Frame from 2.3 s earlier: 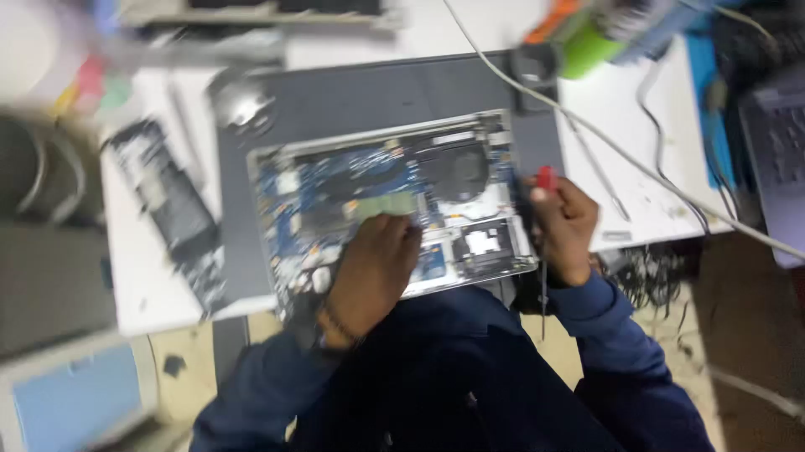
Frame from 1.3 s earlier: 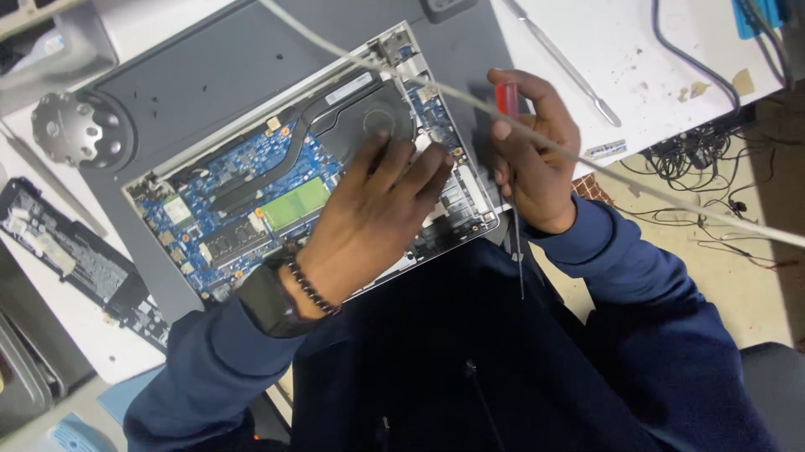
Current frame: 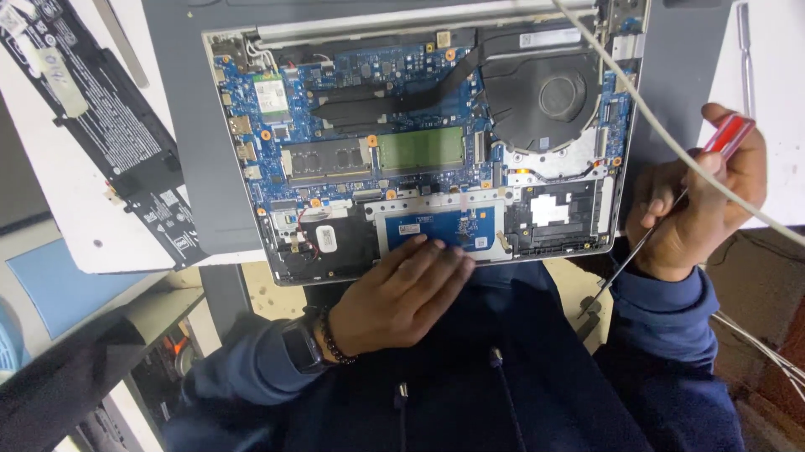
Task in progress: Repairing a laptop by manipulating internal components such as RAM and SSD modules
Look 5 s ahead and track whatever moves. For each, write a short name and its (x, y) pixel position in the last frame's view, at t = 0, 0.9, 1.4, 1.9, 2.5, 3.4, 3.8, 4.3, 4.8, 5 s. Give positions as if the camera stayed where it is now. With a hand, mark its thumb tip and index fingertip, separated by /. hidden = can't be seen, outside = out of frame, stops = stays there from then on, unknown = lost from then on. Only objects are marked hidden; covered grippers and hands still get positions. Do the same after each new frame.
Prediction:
red-handled screwdriver: (673, 208) (660, 218) (653, 222) (651, 235) (650, 232) (649, 225) (649, 226) (648, 223) (648, 229) (649, 229)
left hand: (456, 297)/(470, 264) (456, 288)/(474, 258) (435, 295)/(445, 257) (386, 154)/(377, 74) (313, 116)/(358, 69) (330, 125)/(373, 68) (269, 102)/(294, 52) (280, 119)/(310, 76) (284, 116)/(312, 74) (283, 113)/(312, 91)
right hand: (710, 153)/(703, 127) (695, 158)/(685, 127) (683, 154)/(676, 127) (688, 159)/(673, 131) (687, 157)/(671, 132) (690, 153)/(676, 125) stops

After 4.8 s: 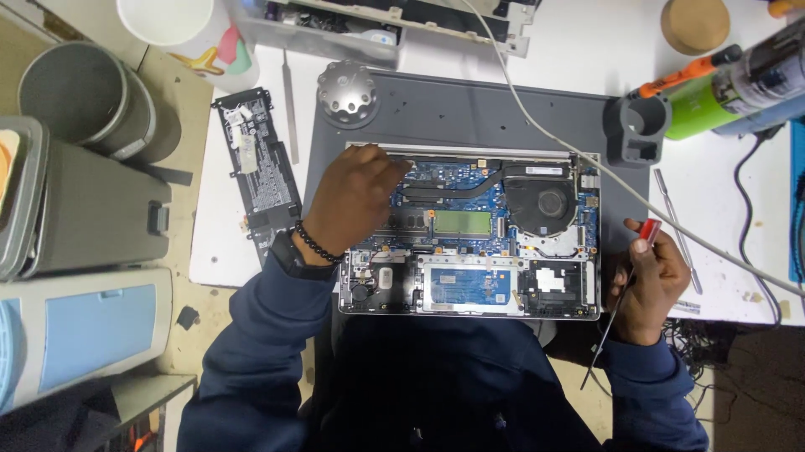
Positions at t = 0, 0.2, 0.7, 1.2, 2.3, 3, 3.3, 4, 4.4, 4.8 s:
left hand: (378, 188)/(407, 164) (379, 186)/(403, 174) (378, 182)/(401, 172) (369, 180)/(392, 164) (367, 181)/(385, 166) (372, 175)/(385, 156) (370, 174)/(385, 155) (371, 173)/(385, 145) (368, 178)/(387, 154) (363, 180)/(381, 151)

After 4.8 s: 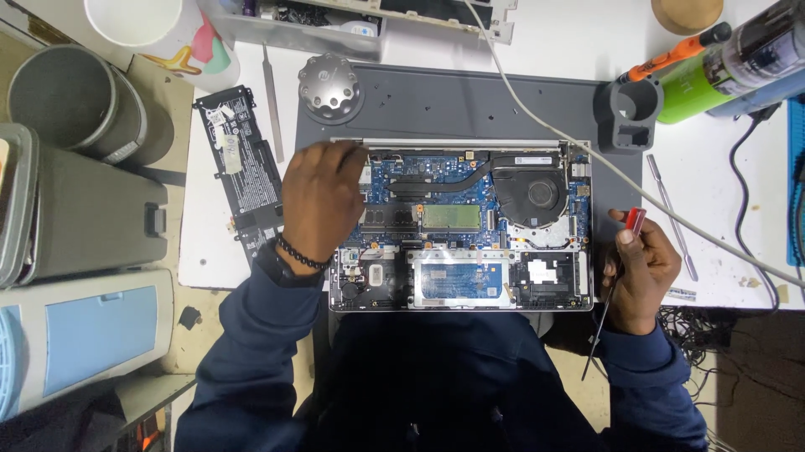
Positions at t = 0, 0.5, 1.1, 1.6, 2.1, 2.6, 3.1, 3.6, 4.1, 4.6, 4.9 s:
left hand: (347, 177)/(363, 146) (344, 185)/(359, 166) (346, 183)/(360, 166) (342, 185)/(358, 170) (341, 185)/(360, 169) (344, 185)/(360, 167) (344, 183)/(361, 164) (343, 180)/(360, 165) (343, 181)/(360, 165) (343, 182)/(359, 164) (403, 206)/(408, 206)

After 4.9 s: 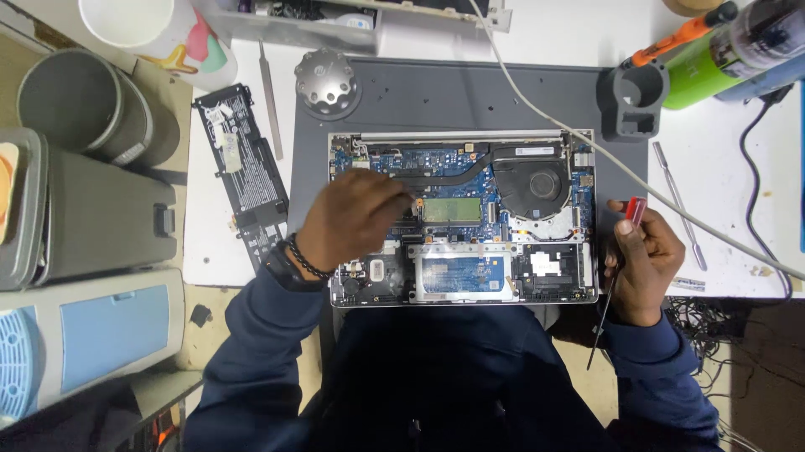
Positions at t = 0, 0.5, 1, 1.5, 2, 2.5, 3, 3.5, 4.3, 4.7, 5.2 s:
red-handled screwdriver: (616, 271) (616, 276) (614, 277) (616, 279) (617, 279) (618, 280) (612, 276) (630, 271) (617, 263) (625, 256) (596, 246)
left hand: (403, 199)/(408, 199) (430, 232)/(438, 187) (520, 258)/(545, 216) (517, 271)/(549, 204) (567, 276)/(579, 182) (538, 229)/(555, 178) (516, 239)/(532, 205) (313, 249)/(331, 242) (333, 250)/(360, 245) (332, 250)/(360, 246) (337, 238)/(365, 241)
right hand: (622, 221)/(614, 207) (617, 223)/(611, 204) (616, 220)/(612, 202) (613, 222)/(609, 203) (616, 225)/(610, 206) (613, 225)/(606, 209) (614, 221)/(605, 205) (664, 215)/(619, 199) (570, 231)/(561, 206) (579, 212)/(559, 218) (558, 212)/(551, 207)

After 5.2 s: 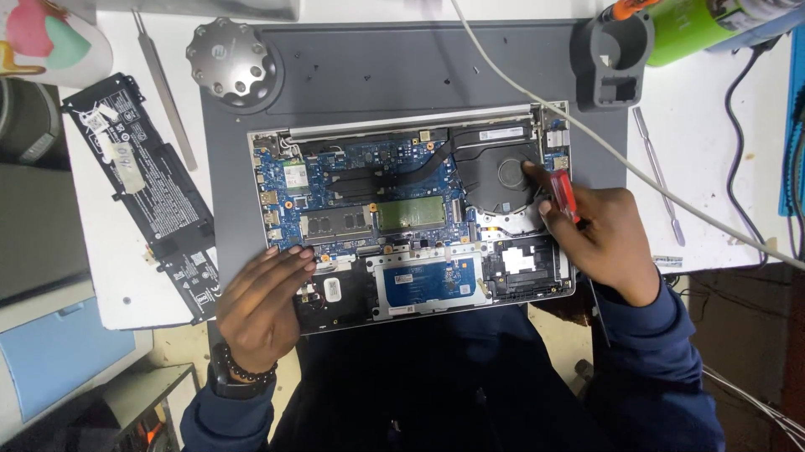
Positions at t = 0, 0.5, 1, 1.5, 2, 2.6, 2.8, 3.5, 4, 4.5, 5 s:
red-handled screwdriver: (582, 249) (565, 241) (564, 243) (563, 256) (570, 249) (599, 254) (607, 234) (695, 233) (627, 221) (602, 170) (591, 136)
left hand: (282, 276)/(318, 271) (283, 270)/(317, 271) (285, 270)/(317, 271) (290, 285)/(310, 274) (291, 281)/(311, 272) (290, 283)/(310, 273) (292, 287)/(310, 274) (298, 285)/(323, 272) (322, 309)/(353, 286) (367, 323)/(371, 294) (357, 317)/(360, 291)
right hand: (539, 211)/(530, 203) (536, 203)/(533, 203) (523, 201)/(549, 229) (536, 216)/(557, 244) (543, 203)/(566, 232) (572, 212)/(540, 192) (590, 170)/(556, 156) (678, 214)/(704, 140) (614, 190)/(621, 147) (586, 174)/(588, 110) (574, 112)/(581, 108)

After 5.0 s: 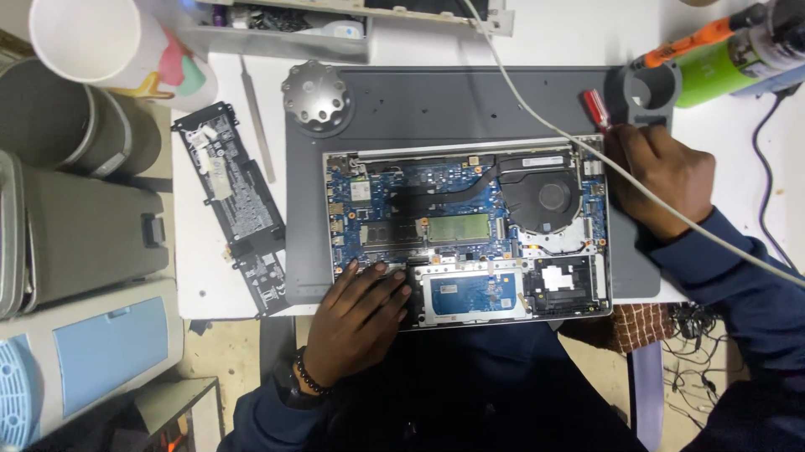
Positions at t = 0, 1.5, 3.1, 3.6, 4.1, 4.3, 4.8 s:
red-handled screwdriver: (625, 159) (611, 166) stops
opened laptop with exposed motherboard: (468, 234) (509, 255) (465, 310) (455, 278) (384, 276) (446, 285) (456, 233)
left hand: (404, 315)/(409, 289) (445, 383)/(454, 377) unknown
right hand: (609, 138)/(616, 135) (662, 285)/(637, 236) (594, 333)/(621, 329) (573, 303)/(605, 308) (579, 300)/(605, 299) (562, 281)/(574, 282) (486, 226)/(477, 209)

